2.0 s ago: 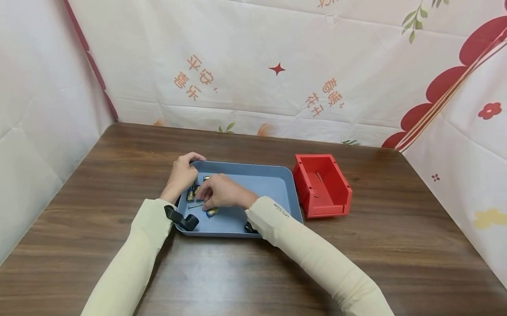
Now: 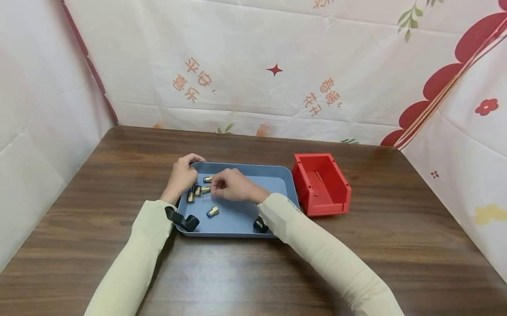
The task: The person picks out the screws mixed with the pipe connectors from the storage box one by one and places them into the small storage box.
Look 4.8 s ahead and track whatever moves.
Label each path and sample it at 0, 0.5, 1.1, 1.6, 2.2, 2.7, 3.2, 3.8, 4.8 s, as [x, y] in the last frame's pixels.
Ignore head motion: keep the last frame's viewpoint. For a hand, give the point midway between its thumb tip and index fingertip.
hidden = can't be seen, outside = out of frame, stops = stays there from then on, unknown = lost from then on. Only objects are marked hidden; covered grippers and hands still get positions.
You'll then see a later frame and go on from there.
thin metal screw: [207, 194] [226, 189] [245, 183] [265, 176] [291, 170] [309, 168] [315, 170] hidden hidden
right hand: [221, 194] [240, 189] [258, 184] [278, 178] [304, 169] [323, 170] [331, 173] [328, 173] [299, 161]

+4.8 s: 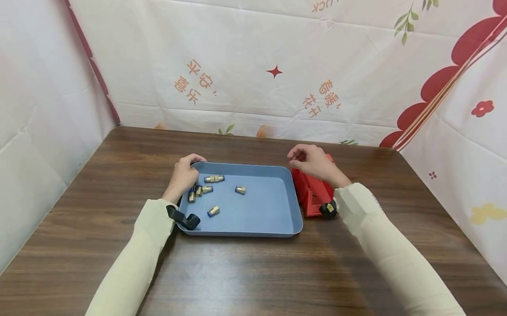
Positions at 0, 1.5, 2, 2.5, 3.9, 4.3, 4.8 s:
thin metal screw: hidden hidden hidden hidden [200, 192] [202, 188] [216, 181]
right hand: [299, 161] [222, 173] [210, 177] [207, 179] [209, 191] [212, 187] [226, 181]

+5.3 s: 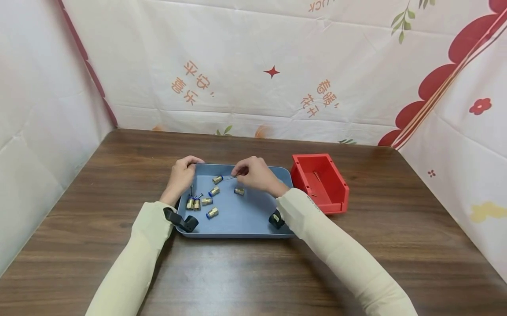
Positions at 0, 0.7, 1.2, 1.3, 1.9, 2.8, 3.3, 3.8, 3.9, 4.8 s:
thin metal screw: [230, 177] [260, 167] [282, 164] [285, 164] [309, 167] [317, 175] stops
right hand: [243, 177] [271, 167] [296, 164] [300, 164] [322, 168] [326, 168] [319, 165] [300, 161] [291, 162] [243, 171]

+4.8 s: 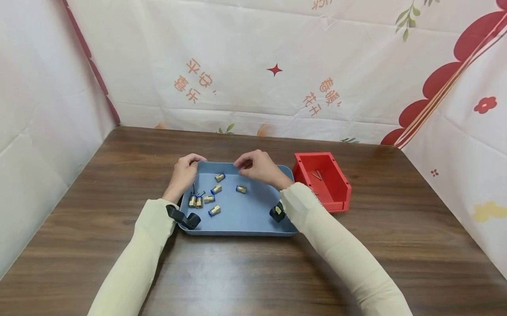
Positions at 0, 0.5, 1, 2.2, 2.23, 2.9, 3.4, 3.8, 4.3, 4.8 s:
thin metal screw: [202, 193] [202, 193] [202, 193] [202, 194] [202, 194] [202, 192] [213, 183] [227, 178] [252, 170] [282, 161]
right hand: [246, 170] [224, 177] [213, 186] [210, 195] [211, 195] [213, 191] [225, 184] [239, 178] [265, 171] [296, 162]

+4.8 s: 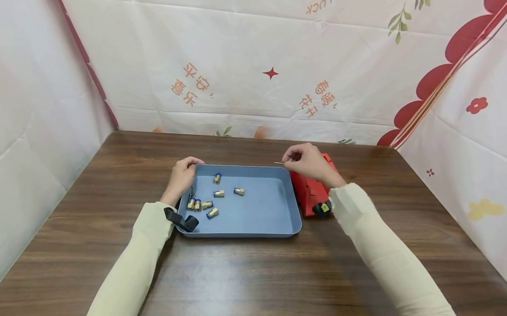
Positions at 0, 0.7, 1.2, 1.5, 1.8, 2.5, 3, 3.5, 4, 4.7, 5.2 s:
thin metal screw: [279, 162] [311, 170] [311, 173] [312, 173] [314, 175] hidden hidden hidden hidden hidden hidden
right hand: [293, 163] [326, 172] [324, 173] [324, 174] [323, 173] [298, 165] [264, 169] [235, 178] [212, 188] [202, 193] [202, 197]

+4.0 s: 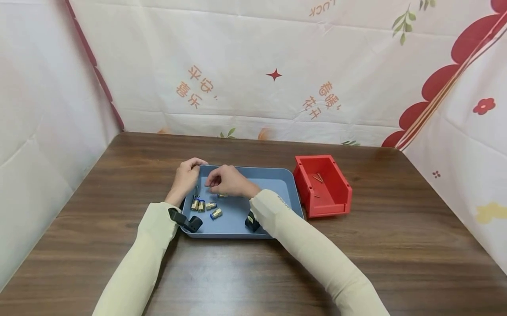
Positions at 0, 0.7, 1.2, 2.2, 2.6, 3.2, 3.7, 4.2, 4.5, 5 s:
thin metal screw: [196, 192] [196, 192] [196, 197] [204, 197] [205, 200] [210, 190] [225, 183] [247, 176] [267, 169] [290, 167]
right hand: [216, 189] [206, 194] [205, 197] [216, 193] [217, 197] [223, 190] [237, 184] [260, 176] [278, 170] [302, 168]

